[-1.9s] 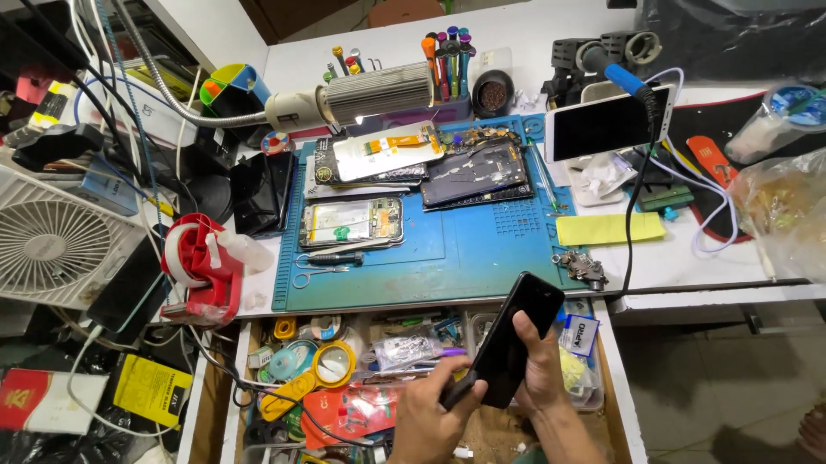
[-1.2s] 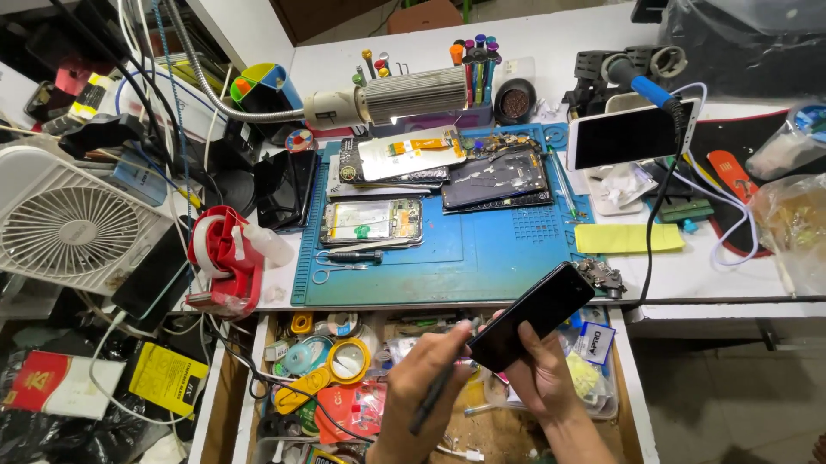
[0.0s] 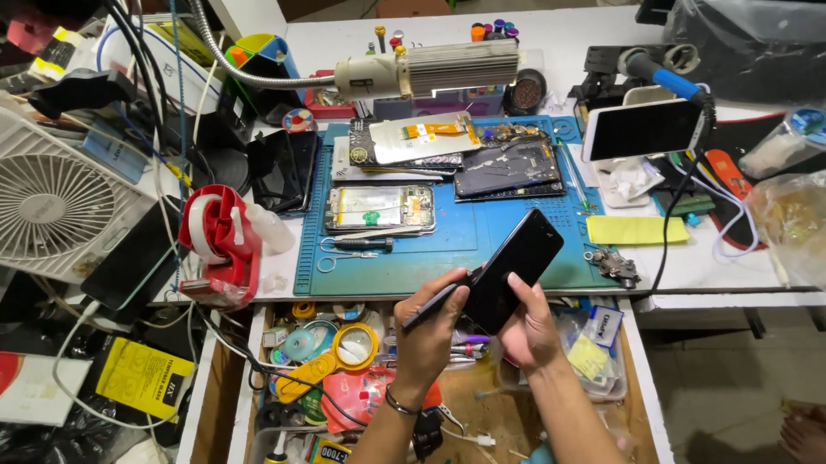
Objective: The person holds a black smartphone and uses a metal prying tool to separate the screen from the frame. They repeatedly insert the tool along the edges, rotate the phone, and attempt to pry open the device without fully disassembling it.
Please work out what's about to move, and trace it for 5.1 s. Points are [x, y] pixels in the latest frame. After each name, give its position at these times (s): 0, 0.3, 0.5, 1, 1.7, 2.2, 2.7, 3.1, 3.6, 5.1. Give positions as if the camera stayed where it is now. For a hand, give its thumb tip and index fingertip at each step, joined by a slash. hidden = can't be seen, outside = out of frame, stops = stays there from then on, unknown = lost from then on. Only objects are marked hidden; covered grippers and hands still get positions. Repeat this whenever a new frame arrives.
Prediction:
black smartphone: [512, 269] [508, 274] [513, 273] [513, 275] [514, 277] [503, 288] [508, 285] [526, 282] [528, 280] [538, 279]
black-handled metal prying tool: [436, 303] [429, 302] [433, 305] [439, 313] [444, 317] [431, 315] [436, 316] [443, 322] [450, 332] [444, 328]
left hand: [467, 291]/[466, 271] [459, 295]/[457, 275] [463, 296]/[463, 277] [468, 301]/[470, 282] [469, 301]/[469, 283] [464, 300]/[464, 283] [467, 301]/[469, 284] [476, 307]/[481, 293] stops
right hand: [512, 275]/[497, 259] [503, 286]/[489, 271] [505, 287]/[503, 269] [501, 289]/[500, 268] [497, 287]/[495, 281] [501, 290]/[492, 281] [499, 292]/[498, 272] [512, 288]/[514, 268] [520, 287]/[510, 279] [526, 287]/[524, 272]

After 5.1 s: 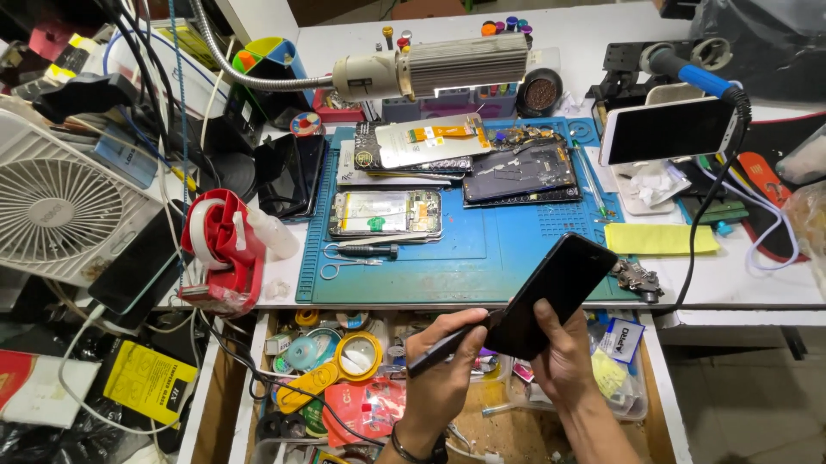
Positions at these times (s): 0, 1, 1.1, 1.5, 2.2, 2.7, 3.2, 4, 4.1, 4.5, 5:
black smartphone: [549, 295] [528, 301] [531, 301] [528, 304] [539, 301] [531, 307] [529, 301] [553, 294] [554, 296] [556, 295] [563, 295]
black-handled metal prying tool: [444, 348] [438, 341] [442, 343] [443, 349] [448, 348] [453, 360] [457, 355] [461, 364] [465, 370] [463, 365] [455, 348]
left hand: [481, 329]/[484, 313] [475, 325]/[480, 309] [477, 327]/[481, 310] [481, 330]/[481, 312] [482, 328]/[485, 312] [483, 329]/[486, 316] [482, 328]/[486, 318] [495, 342]/[491, 326] [499, 345]/[497, 329] [498, 343]/[498, 327] [496, 338]/[496, 324]
right hand: [535, 303]/[533, 287] [522, 308]/[517, 292] [522, 308]/[519, 291] [526, 308]/[518, 296] [521, 313]/[526, 290] [513, 310]/[517, 288] [512, 304]/[517, 285] [564, 289]/[546, 288] [562, 290]/[543, 289] [559, 292]/[547, 287] [560, 293]/[554, 281]

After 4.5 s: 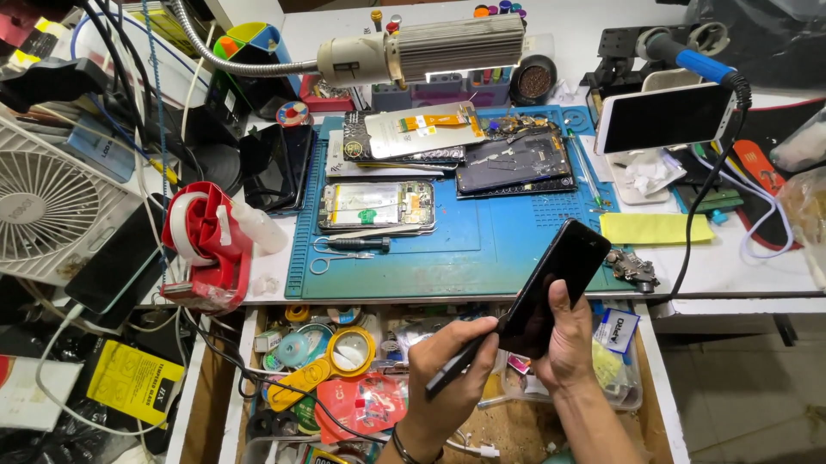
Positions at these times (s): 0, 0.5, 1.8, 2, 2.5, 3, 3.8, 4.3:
black smartphone: [554, 287] [560, 288] [537, 281] stops
black-handled metal prying tool: [460, 361] [451, 344] [435, 346] [433, 346] [437, 348] [438, 344] [435, 344] [430, 344]
left hand: [496, 338]/[495, 322] [493, 332]/[492, 318] [472, 326]/[472, 308] [473, 325]/[474, 308] [468, 321]/[475, 313] stops
right hand: [556, 284]/[544, 279] [557, 286]/[551, 273] [507, 317]/[497, 303] [507, 316]/[500, 303] [500, 308]/[493, 302] [503, 307]/[505, 309] [514, 299]/[494, 299] [516, 305]/[497, 301]

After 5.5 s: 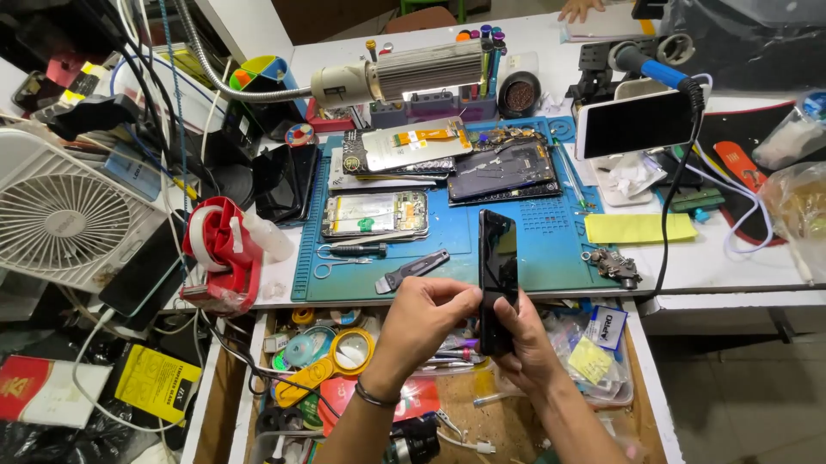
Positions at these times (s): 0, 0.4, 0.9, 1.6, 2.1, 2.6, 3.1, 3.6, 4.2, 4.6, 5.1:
black smartphone: [498, 282] [505, 287] [512, 278] [482, 309] [483, 309] [481, 313] [475, 314] [481, 306] [484, 305] [514, 280] [514, 278]
left hand: [479, 293]/[490, 302] [482, 309]/[483, 316] [469, 354]/[473, 344] [476, 317]/[463, 267] [474, 280]/[473, 231] [464, 269]/[470, 247] [450, 272]/[458, 261] [447, 276]/[457, 266] [436, 300]/[443, 244] [491, 348]/[491, 316] [486, 342]/[493, 326]
right hand: [501, 301]/[488, 294] [504, 299]/[496, 289] [517, 287]/[507, 311] [472, 322]/[475, 267] [467, 323]/[478, 259] [460, 329]/[482, 259] [456, 337]/[480, 260] [460, 338]/[493, 255] [467, 324]/[492, 256] [516, 292]/[510, 261] [504, 298]/[513, 262]

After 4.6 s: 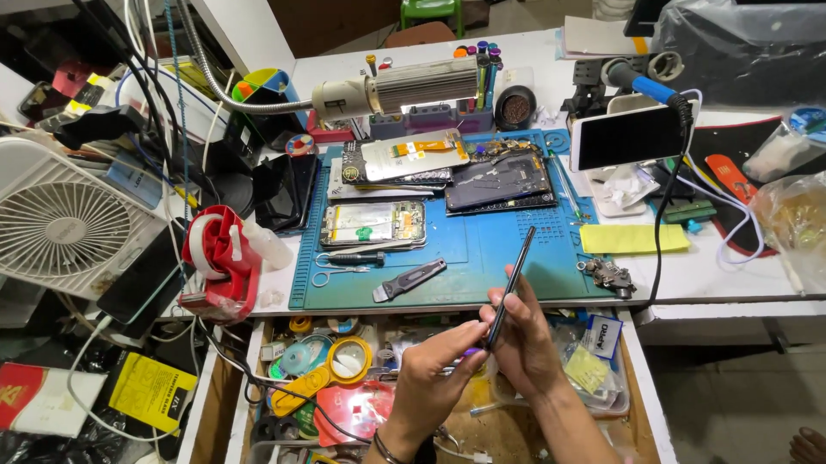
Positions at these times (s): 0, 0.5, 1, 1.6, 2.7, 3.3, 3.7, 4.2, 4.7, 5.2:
black smartphone: [510, 289] [510, 287] [501, 294] [504, 287] [522, 293] [542, 294] [544, 295] [532, 304] [550, 314] [554, 317]
black-handled metal prying tool: [409, 280] [409, 280] [409, 280] [409, 280] [411, 363] [414, 362] [408, 362] [390, 349] [404, 369] [394, 368]
left hand: [487, 356]/[487, 324] [482, 350]/[489, 334] [473, 347]/[483, 351] [470, 347]/[473, 326] [453, 347]/[448, 334] [470, 363]/[480, 353] [467, 371]/[476, 352] [448, 338]/[444, 321] [458, 351]/[463, 335] [456, 354]/[464, 340]
right hand: [512, 301]/[506, 270] [500, 306]/[509, 271] [481, 316]/[510, 259] [493, 312]/[508, 269] [497, 307]/[542, 271] [501, 312]/[560, 278] [501, 315]/[561, 281] [505, 316]/[497, 298] [536, 321]/[511, 306] [546, 325]/[521, 312]

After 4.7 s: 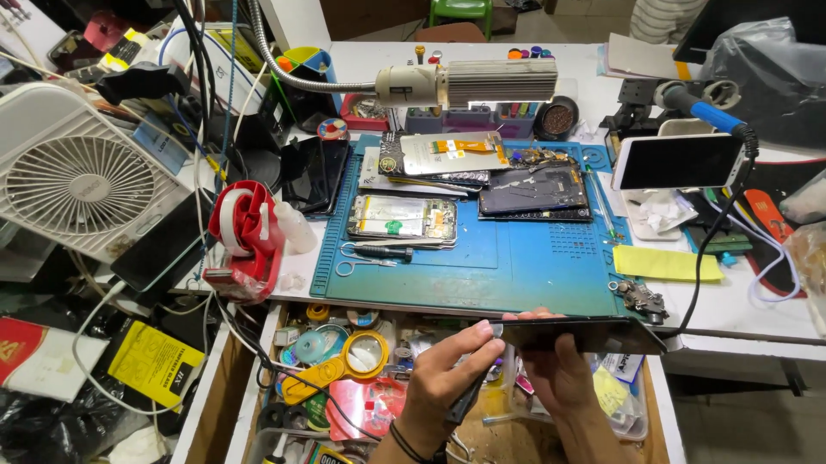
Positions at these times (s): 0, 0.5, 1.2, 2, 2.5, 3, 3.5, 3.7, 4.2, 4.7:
black smartphone: [581, 334] [586, 337] [585, 333] [530, 324] [511, 314] [504, 318] [504, 323] [506, 325] [504, 323] [549, 300]
black-handled metal prying tool: [474, 380] [465, 381] [467, 372] [451, 343] [446, 332] [445, 329] [451, 332] [459, 340] [462, 341] [568, 307]
left hand: [492, 362]/[500, 346] [490, 364]/[500, 352] [495, 355]/[498, 338] [487, 353]/[490, 352] [479, 346]/[470, 331] [479, 349]/[475, 325] [476, 346]/[477, 312] [478, 352]/[480, 313] [483, 356]/[475, 309] [500, 368]/[500, 330]
right hand: [566, 339]/[539, 321] [578, 345]/[551, 328] [559, 340]/[538, 328] [517, 324]/[516, 307] [486, 338]/[558, 275] [471, 359]/[538, 274] [472, 358]/[524, 300] [470, 360]/[516, 308] [472, 352]/[511, 300] [554, 327]/[533, 300]

